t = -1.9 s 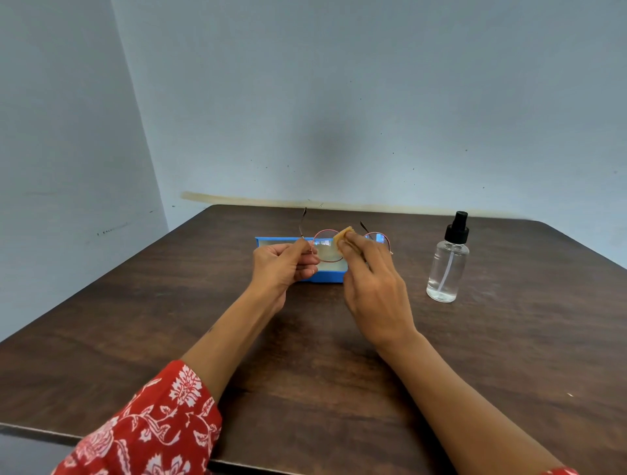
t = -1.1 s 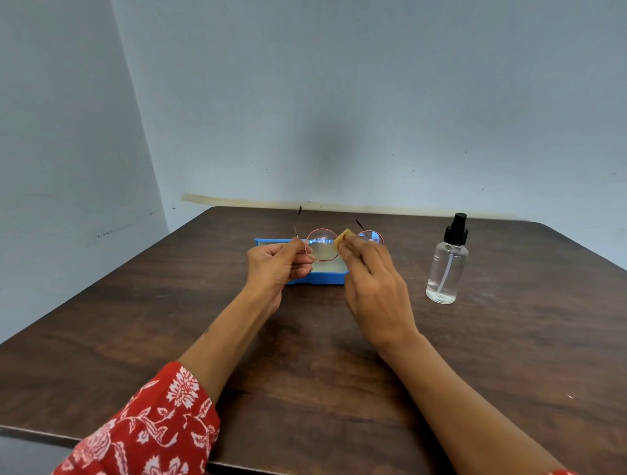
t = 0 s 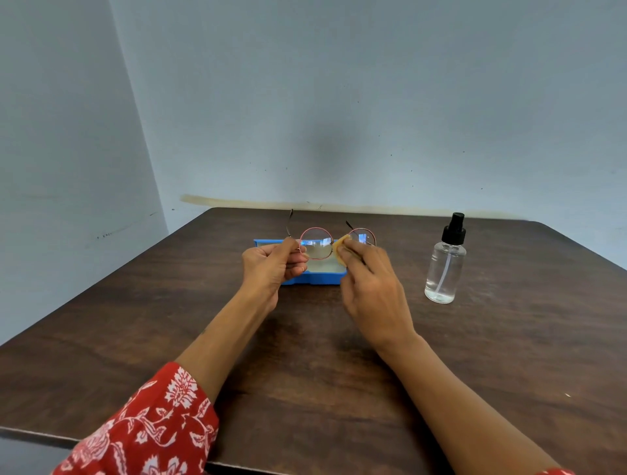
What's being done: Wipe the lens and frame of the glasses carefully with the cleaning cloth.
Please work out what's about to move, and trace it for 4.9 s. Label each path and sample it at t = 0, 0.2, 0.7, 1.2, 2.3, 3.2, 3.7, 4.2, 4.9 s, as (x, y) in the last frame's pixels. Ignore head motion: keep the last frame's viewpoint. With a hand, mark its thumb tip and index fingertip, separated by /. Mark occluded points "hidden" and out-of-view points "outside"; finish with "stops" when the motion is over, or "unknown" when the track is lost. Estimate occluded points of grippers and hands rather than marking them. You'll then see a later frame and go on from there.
yellow cleaning cloth: (342, 247) (376, 237) (360, 239) (345, 244) (376, 241) (379, 244) (365, 247) (342, 247) (366, 249)
right hand: (354, 267)/(345, 244) (379, 256)/(380, 233) (360, 255)/(363, 236) (348, 260)/(347, 241) (379, 261)/(376, 237) (381, 263)/(378, 241) (367, 267)/(365, 245) (348, 276)/(343, 254) (370, 267)/(366, 248)

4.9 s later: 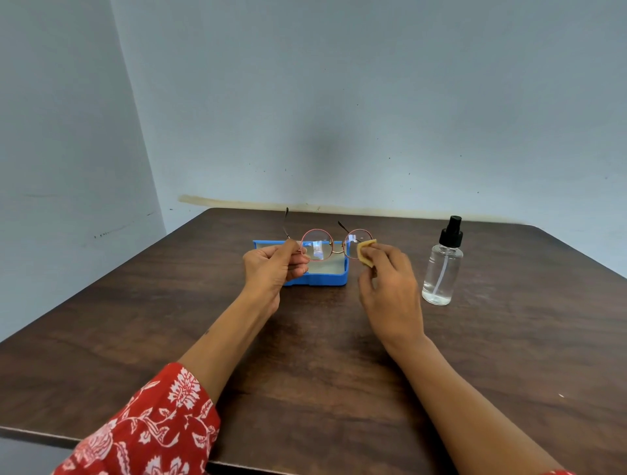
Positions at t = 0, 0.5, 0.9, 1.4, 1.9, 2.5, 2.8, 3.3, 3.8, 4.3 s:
thin metal-framed glasses: (339, 243) (337, 242) (338, 243) (342, 245) (340, 245) (340, 244) (338, 243) (350, 257) (352, 278) (349, 275)
yellow cleaning cloth: (364, 251) (354, 252) (349, 255) (351, 250) (343, 253) (373, 244) (345, 251) (385, 271) (385, 265) (381, 265)
left hand: (300, 245)/(303, 248) (298, 243)/(302, 247) (299, 244)/(303, 248) (300, 243)/(306, 251) (299, 246)/(304, 251) (299, 243)/(303, 249) (298, 243)/(302, 249) (309, 237)/(311, 242) (316, 247)/(319, 250) (313, 248)/(316, 248)
right hand: (368, 268)/(364, 250) (357, 270)/(354, 251) (354, 273)/(350, 254) (357, 267)/(353, 249) (351, 271)/(346, 253) (377, 261)/(374, 242) (352, 262)/(346, 252) (396, 267)/(386, 261) (408, 263)/(393, 257) (387, 265)/(388, 255)

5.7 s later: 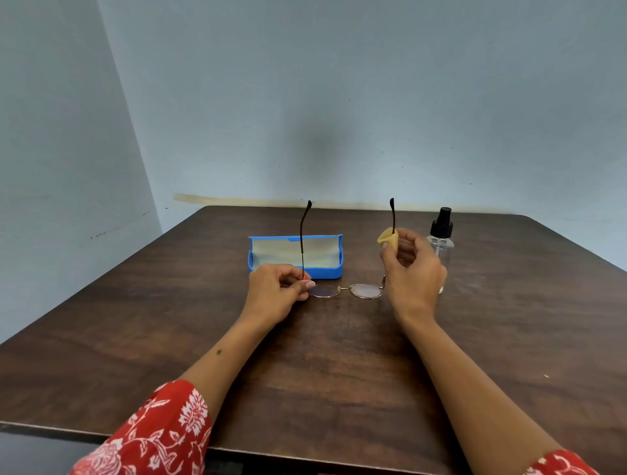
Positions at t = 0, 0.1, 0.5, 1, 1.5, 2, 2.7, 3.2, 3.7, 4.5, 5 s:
yellow cleaning cloth: (389, 239) (386, 246) (392, 236) (385, 250) (387, 242) (388, 240) (391, 232) (390, 235) (385, 247) (397, 210) (351, 200)
right hand: (389, 242)/(392, 232) (385, 248)/(389, 238) (391, 240)/(395, 230) (383, 250)/(388, 245) (386, 245)/(392, 234) (386, 244)/(392, 233) (391, 232)/(397, 223) (391, 233)/(394, 226) (389, 241)/(389, 239) (397, 207)/(404, 202) (349, 204)/(353, 192)

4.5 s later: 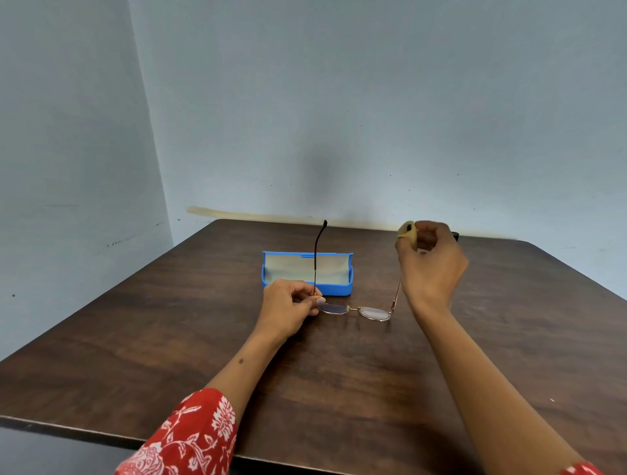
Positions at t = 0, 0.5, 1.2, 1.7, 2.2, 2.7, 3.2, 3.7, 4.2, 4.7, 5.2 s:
yellow cleaning cloth: (408, 233) (366, 222) (317, 251) (316, 243) (318, 239) (317, 251) (317, 258) (317, 254) (317, 250) (317, 256) (320, 238)
right hand: (408, 230)/(414, 226) (364, 226)/(368, 215) (317, 257)/(319, 245) (316, 245)/(320, 240) (318, 243)/(322, 235) (316, 251)/(320, 247) (314, 261)/(318, 253) (315, 257)/(319, 250) (315, 252)/(321, 246) (314, 259)/(320, 252) (317, 241)/(324, 235)

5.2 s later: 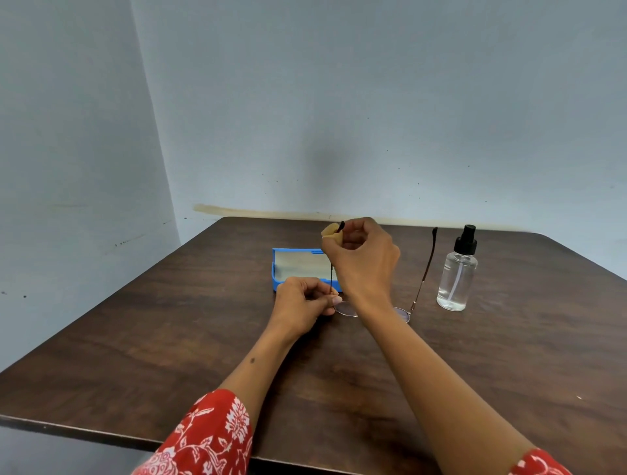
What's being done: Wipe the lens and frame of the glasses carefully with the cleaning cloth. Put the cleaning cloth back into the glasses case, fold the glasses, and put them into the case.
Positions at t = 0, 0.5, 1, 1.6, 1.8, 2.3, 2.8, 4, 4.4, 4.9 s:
thin metal-framed glasses: (369, 309) (371, 309) (380, 307) (404, 319) stops
yellow cleaning cloth: (332, 233) (350, 212) (430, 310) (437, 314) (445, 313) (377, 324) (345, 344) (276, 334) (271, 280) (311, 268)
left hand: (334, 300)/(338, 295) (338, 300)/(338, 296) (347, 298)/(346, 293) (368, 310)/(367, 304) (368, 313)/(367, 302) (375, 320)/(372, 304) (341, 325)/(346, 314) (260, 337)/(250, 336) (245, 283)/(239, 275) (287, 259)/(279, 265)
right hand: (329, 236)/(337, 230) (347, 213)/(354, 210) (426, 309)/(429, 304) (435, 308)/(438, 305) (442, 304)/(445, 302) (384, 330)/(379, 295) (358, 339)/(340, 326) (313, 334)/(311, 326) (308, 267)/(309, 276) (343, 258)/(348, 263)

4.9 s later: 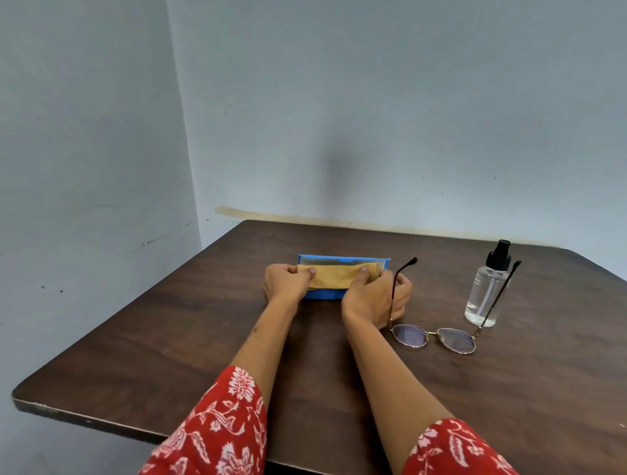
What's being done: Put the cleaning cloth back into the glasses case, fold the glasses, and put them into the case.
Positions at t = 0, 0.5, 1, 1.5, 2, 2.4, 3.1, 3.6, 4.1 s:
left hand: (314, 265)/(307, 272) (315, 273)/(308, 274) (305, 277)/(302, 271) (301, 272)/(296, 269) (342, 255)/(336, 252) (409, 332)/(385, 316) (381, 314)/(383, 308) (388, 320)/(394, 317) (394, 323)/(391, 313)
right hand: (369, 267)/(374, 272) (374, 273)/(379, 275) (371, 283)/(377, 273) (372, 278)/(386, 269) (373, 259)/(398, 223) (519, 305)/(524, 302) (480, 316)/(464, 304) (465, 311)/(453, 307) (448, 322)/(438, 319)

